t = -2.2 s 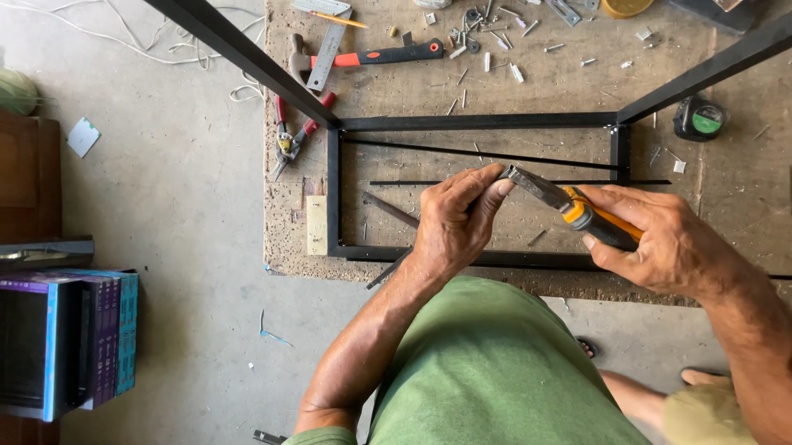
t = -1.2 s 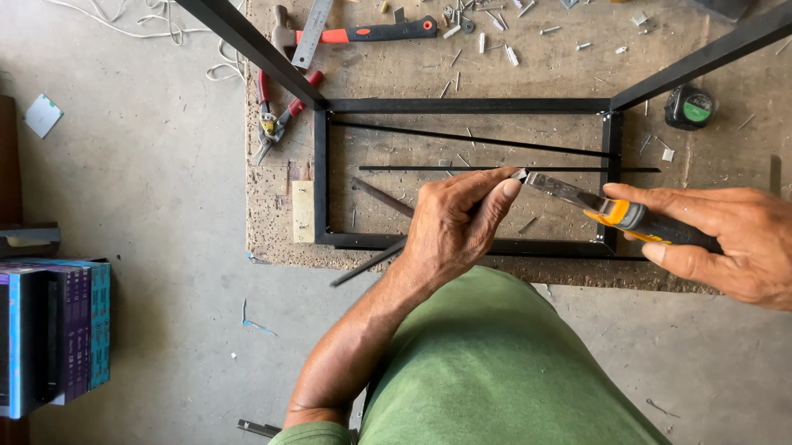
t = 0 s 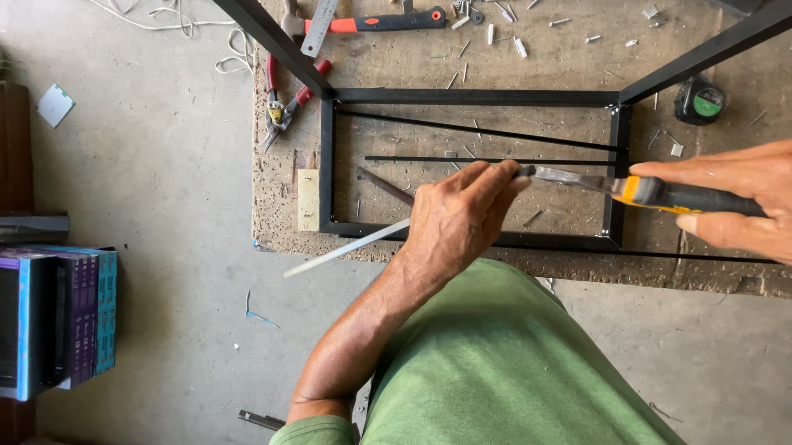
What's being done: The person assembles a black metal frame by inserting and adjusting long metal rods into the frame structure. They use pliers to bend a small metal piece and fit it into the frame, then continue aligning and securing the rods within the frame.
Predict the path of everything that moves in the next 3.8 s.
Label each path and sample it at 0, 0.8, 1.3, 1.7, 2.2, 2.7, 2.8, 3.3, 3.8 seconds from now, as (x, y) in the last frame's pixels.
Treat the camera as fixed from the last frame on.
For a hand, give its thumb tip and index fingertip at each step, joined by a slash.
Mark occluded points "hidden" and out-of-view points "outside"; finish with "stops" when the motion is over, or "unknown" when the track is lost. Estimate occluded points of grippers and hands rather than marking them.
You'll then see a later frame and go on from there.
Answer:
orange and black pliers: (643, 190) (629, 189) (623, 186) (633, 184) (624, 181) (645, 176) (639, 182) (618, 178) (621, 194)
short black metal strip: (398, 227) (477, 196) (405, 253) (400, 261) (407, 251) (389, 263) (373, 274) (351, 263) (350, 258)
left hand: (523, 183)/(514, 167) (511, 177)/(521, 163) (512, 178)/(515, 159) (514, 177)/(515, 155) (512, 175)/(515, 154) (501, 175)/(511, 166) (501, 183)/(522, 185) (499, 206)/(515, 233) (508, 225)/(499, 251)
right hand: (693, 220)/(640, 170) (669, 220)/(628, 156) (664, 215)/(621, 157) (668, 214)/(624, 159) (662, 208)/(619, 156) (693, 211)/(644, 148) (686, 213)/(630, 157) (661, 187)/(634, 130) (683, 172)/(618, 170)

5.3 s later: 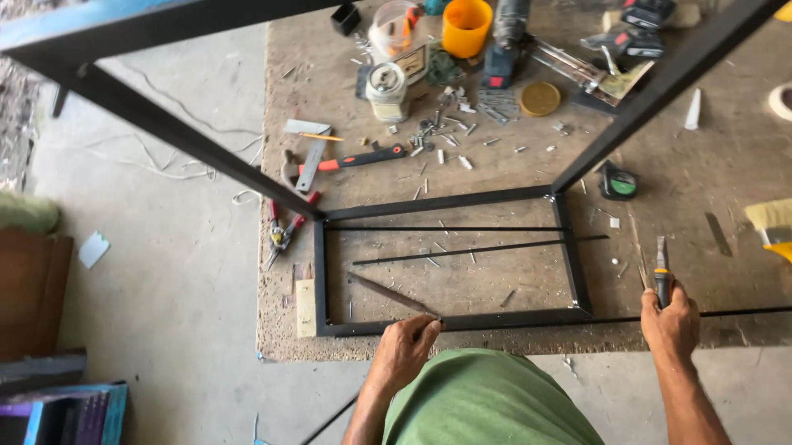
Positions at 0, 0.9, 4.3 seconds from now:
orange and black pliers: (662, 272) (675, 242) hidden
short black metal strip: (350, 403) (377, 415) (200, 255)
long black metal rod: (483, 250) (483, 250) (254, 140)
left hand: (438, 323)/(440, 332) (439, 313)/(425, 334) (235, 178)/(219, 178)
right hand: (651, 292)/(669, 283) (627, 228)/(640, 236) unknown

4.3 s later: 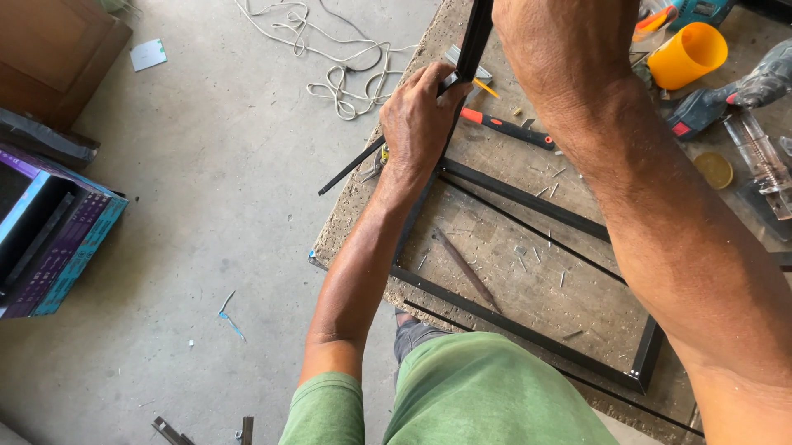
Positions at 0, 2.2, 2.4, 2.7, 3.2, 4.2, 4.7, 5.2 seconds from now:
short black metal strip: (379, 142) (404, 105) (410, 104) (411, 110) (406, 114) (411, 118) (409, 120) (400, 108)
long black metal rod: (471, 52) (464, 59) (465, 59) (459, 67) (459, 71) (463, 73) (459, 78) hidden
left hand: (470, 85)/(451, 76) (481, 26)/outside (484, 23)/outside (488, 23)/(480, 13) (488, 19)/(458, 29) (488, 22)/(493, 19) (490, 21)/(493, 22) (401, 46)/(409, 53)

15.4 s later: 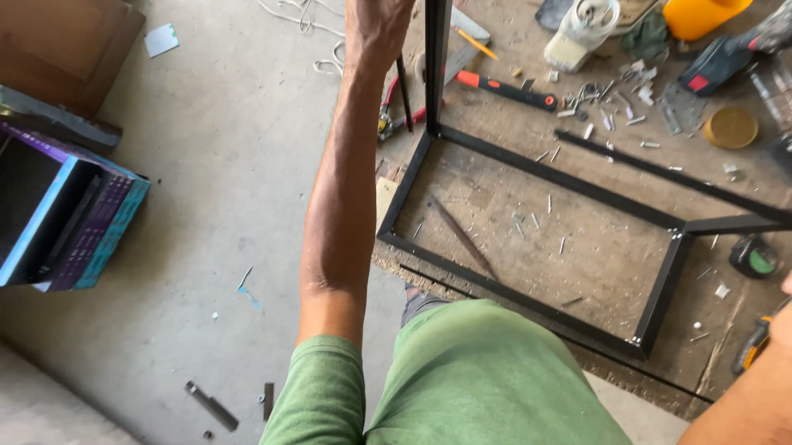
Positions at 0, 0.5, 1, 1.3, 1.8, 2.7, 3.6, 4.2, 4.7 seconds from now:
short black metal strip: hidden hidden (414, 125) (444, 202) (482, 297) (474, 271) (432, 283) (427, 273) (437, 266)
long black metal rod: hidden hidden hidden hidden (609, 253) (615, 287) (610, 279) (609, 273) (607, 262)
long black metal rod: hidden (662, 298) (654, 298) (663, 301) (618, 283) (628, 297) (625, 293) (609, 280) (605, 265)

